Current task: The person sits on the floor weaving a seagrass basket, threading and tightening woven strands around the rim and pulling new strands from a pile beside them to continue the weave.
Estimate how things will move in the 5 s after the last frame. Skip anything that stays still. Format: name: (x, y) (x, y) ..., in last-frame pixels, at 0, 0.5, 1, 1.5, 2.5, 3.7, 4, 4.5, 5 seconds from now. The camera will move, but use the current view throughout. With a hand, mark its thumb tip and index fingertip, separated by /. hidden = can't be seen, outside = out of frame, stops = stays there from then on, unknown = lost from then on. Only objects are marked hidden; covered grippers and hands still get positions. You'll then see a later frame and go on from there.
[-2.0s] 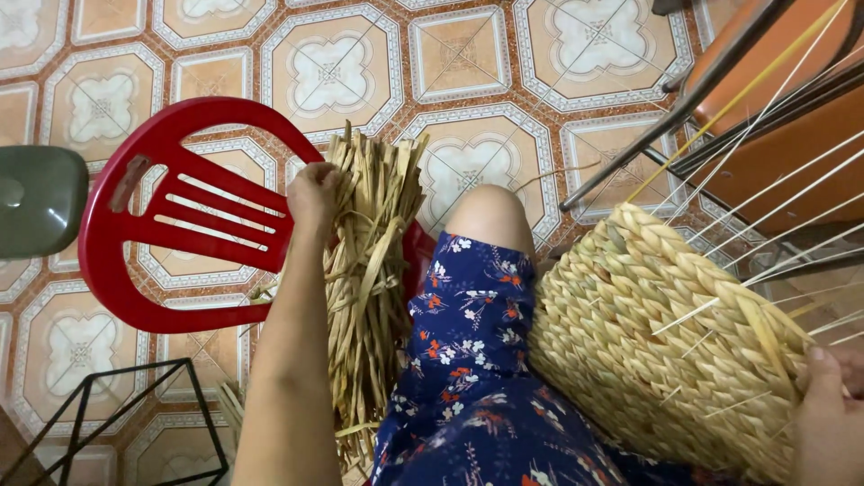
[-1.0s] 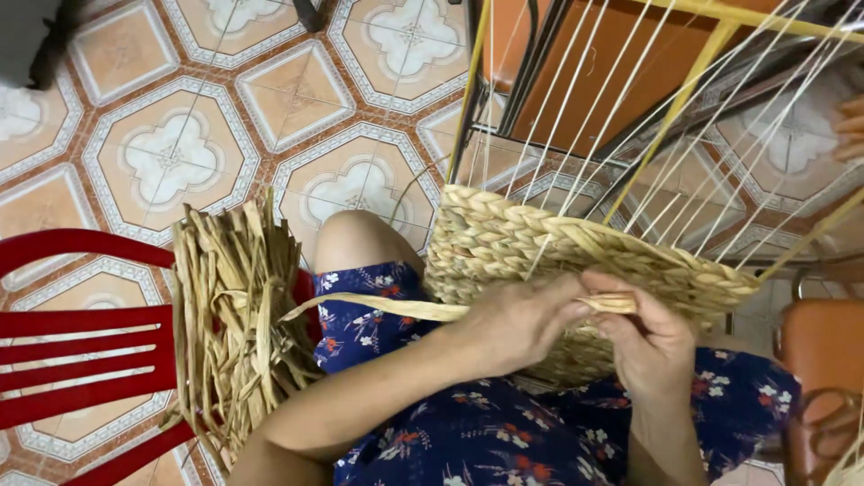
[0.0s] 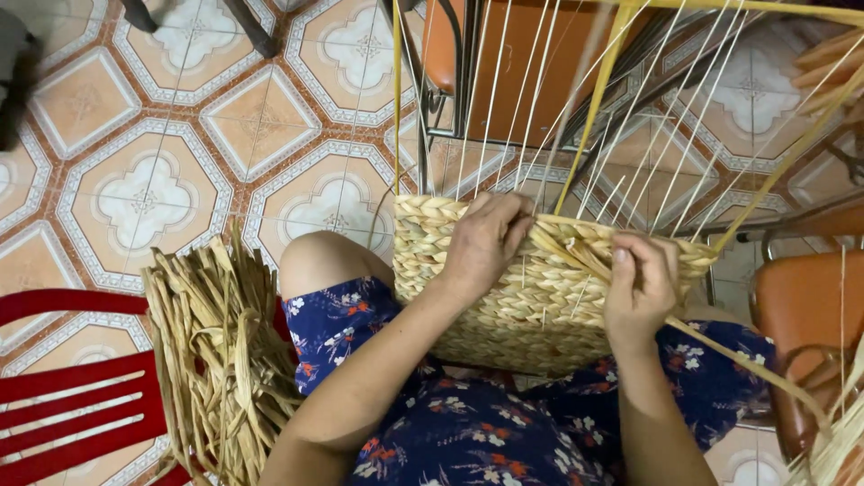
long dried seagrass strand: (689, 331) (694, 305) (724, 266) (655, 276) (700, 207) (530, 112) (659, 188) (673, 264) (736, 222)
left hand: (534, 217)/(527, 220) (529, 226)/(527, 225) (534, 231)/(527, 235) (536, 205)/(544, 209) (542, 203)/(536, 198) (544, 193)/(552, 200) (532, 192)/(539, 177) (540, 241)/(561, 219) (560, 229)/(551, 232)
right hand: (624, 236)/(617, 234) (623, 232)/(622, 224) (539, 225)/(544, 218) (569, 258)/(577, 255) (568, 246)/(564, 240) (615, 239)/(621, 220) (717, 242)/(698, 237) (604, 284)/(607, 248) (604, 238)/(598, 213)

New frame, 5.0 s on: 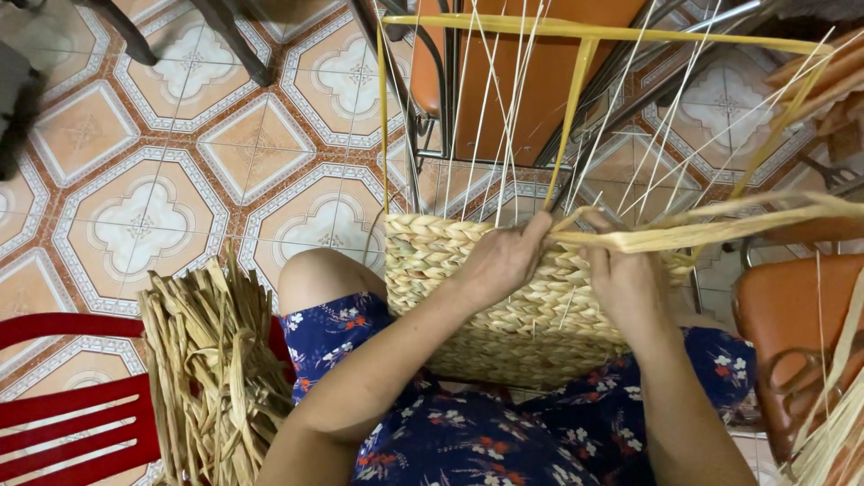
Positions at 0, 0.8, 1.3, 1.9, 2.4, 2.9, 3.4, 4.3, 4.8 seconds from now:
long dried seagrass strand: (715, 227) (719, 196) (734, 225) (692, 179) (665, 290) (653, 259) (653, 249) (732, 158) (749, 154)
left hand: (549, 238)/(541, 241) (569, 237)/(576, 225) (563, 225)/(572, 227) (574, 225)/(560, 232) (564, 223)/(569, 239) (581, 226)/(591, 232) (577, 227)/(578, 235) (581, 228)/(573, 229) (591, 216)/(593, 222)
right hand: (592, 246)/(586, 222) (626, 243)/(629, 209) (629, 259)/(640, 250) (606, 242)/(610, 241) (585, 249)/(578, 248) (649, 264)/(646, 267) (595, 277)/(613, 271) (612, 232)/(606, 230) (661, 245)/(645, 238)

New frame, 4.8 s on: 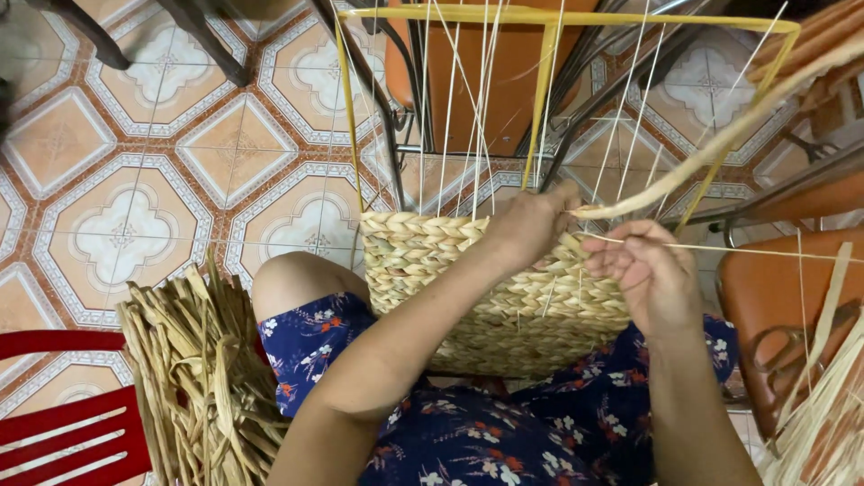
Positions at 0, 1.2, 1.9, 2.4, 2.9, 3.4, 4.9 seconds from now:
long dried seagrass strand: (715, 146) (736, 223) (659, 194) (729, 214) (699, 260) (700, 258) (757, 274)
left hand: (568, 214)/(570, 220) (568, 228)/(577, 232) (583, 234)/(583, 236) (579, 236)/(584, 238) (568, 200)/(571, 211) (573, 186)/(584, 187) (590, 227)/(582, 238)
right hand: (637, 239)/(621, 233) (628, 244)/(632, 234) (632, 240)/(626, 234) (623, 240)/(623, 231) (661, 245)/(665, 247) (658, 248)/(661, 250) (636, 236)/(645, 227)

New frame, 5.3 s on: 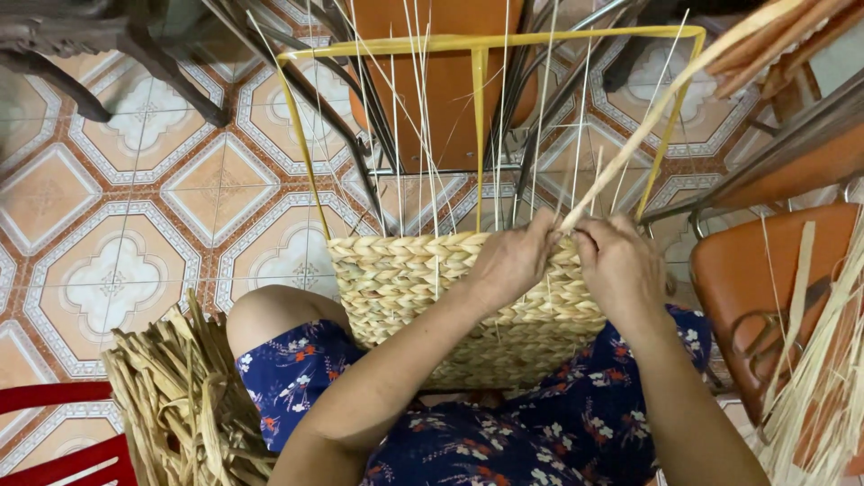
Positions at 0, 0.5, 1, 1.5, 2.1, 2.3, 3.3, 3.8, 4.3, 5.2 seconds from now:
partly woven seagrass basket with yellow frame: (478, 270) (473, 272) (472, 271) (474, 273) (476, 270) (481, 269) hidden hidden (497, 263) (474, 274)
long dried seagrass strand: (661, 108) (686, 164) (666, 250) (629, 232) (650, 223) (623, 236) hidden hidden hidden (623, 245)
dried seagrass strand: hidden hidden hidden hidden hidden hidden hidden (149, 426) (67, 381) (661, 318)
left hand: (556, 237)/(548, 241) (559, 229)/(555, 243) (558, 216)/(560, 210) (588, 232)/(580, 226) (564, 223)/(590, 210) (596, 237)/(609, 231) (106, 390)/(112, 381) (136, 395)/(125, 405) (60, 370)/(66, 358) (577, 240)/(581, 239)
right hand: (582, 232)/(582, 221) (627, 244)/(613, 244) (617, 259)/(639, 263) (620, 249)/(625, 233) (616, 244)/(603, 238) (637, 241)/(644, 229) unknown

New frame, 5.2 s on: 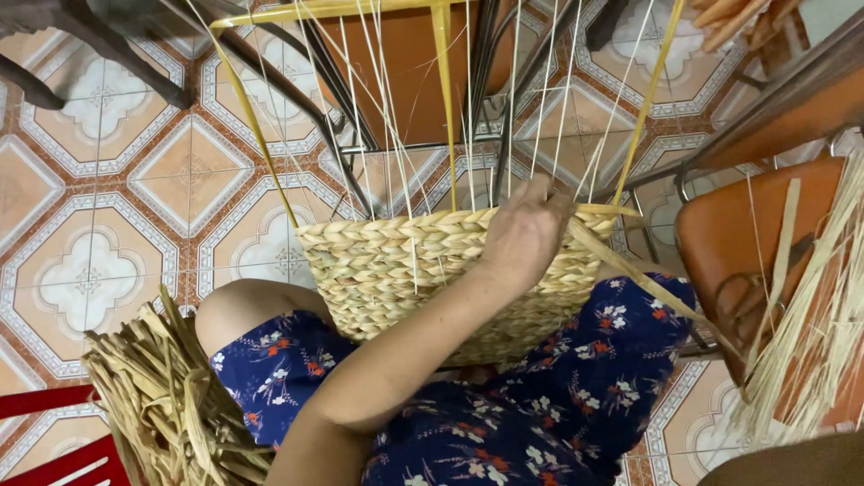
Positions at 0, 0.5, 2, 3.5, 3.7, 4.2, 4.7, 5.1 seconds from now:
dried seagrass strand: (648, 283) (617, 271) (709, 158) (747, 145) (702, 63) (718, 65) (596, 88) (707, 151)
left hand: (560, 209)/(564, 207) (568, 225)/(569, 227) (565, 214)/(570, 202) (611, 200)/(594, 210) (596, 201)/(587, 210) (594, 197)/(583, 212) (588, 195)/(593, 203) (576, 162)/(582, 150)
right hand: (805, 249)/(792, 249) (598, 215)/(598, 206) (627, 180)/(619, 174) (649, 191)/(642, 190) (602, 168)/(619, 160) (617, 185)/(610, 160) (617, 173)/(606, 158) (676, 170)/(671, 168)

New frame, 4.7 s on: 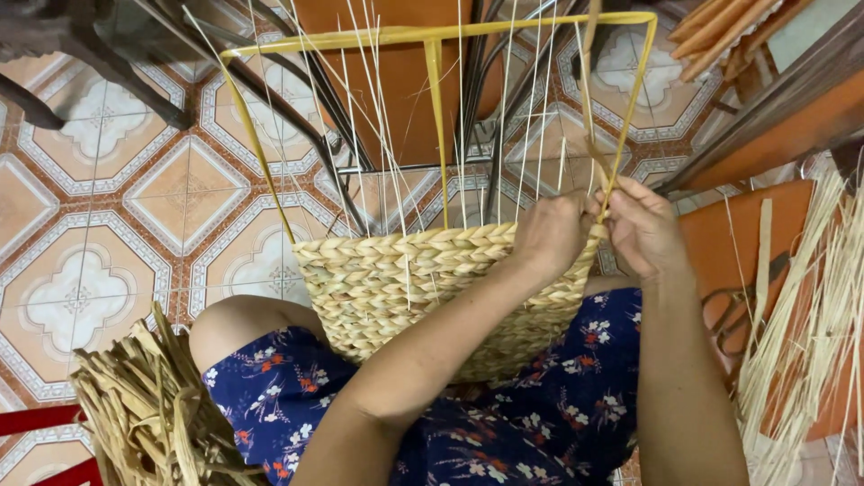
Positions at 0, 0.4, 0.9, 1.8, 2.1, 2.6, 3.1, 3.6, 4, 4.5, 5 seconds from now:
dried seagrass strand: (590, 115) (695, 177) (603, 244) (620, 268) (646, 314) (505, 156) (612, 128) (576, 231) (559, 215) (537, 199) (545, 206)
left hand: (582, 215)/(587, 223) (572, 185)/(577, 173) (621, 217)/(612, 209) (581, 207)/(577, 207) (590, 224)/(580, 225) (547, 254)/(575, 230) (599, 233)/(595, 226) (518, 225)/(536, 200) (539, 240)/(545, 215) (538, 223)/(546, 219) (538, 206)/(531, 207)
right hand: (610, 195)/(599, 180) (666, 193)/(661, 192) (645, 243)/(651, 206) (612, 219)/(602, 204) (601, 226)/(606, 203) (590, 210)/(586, 198) (600, 204)/(596, 208) (596, 197)/(595, 191) (631, 193)/(615, 186) (582, 206)/(578, 202) (569, 209)/(555, 198)

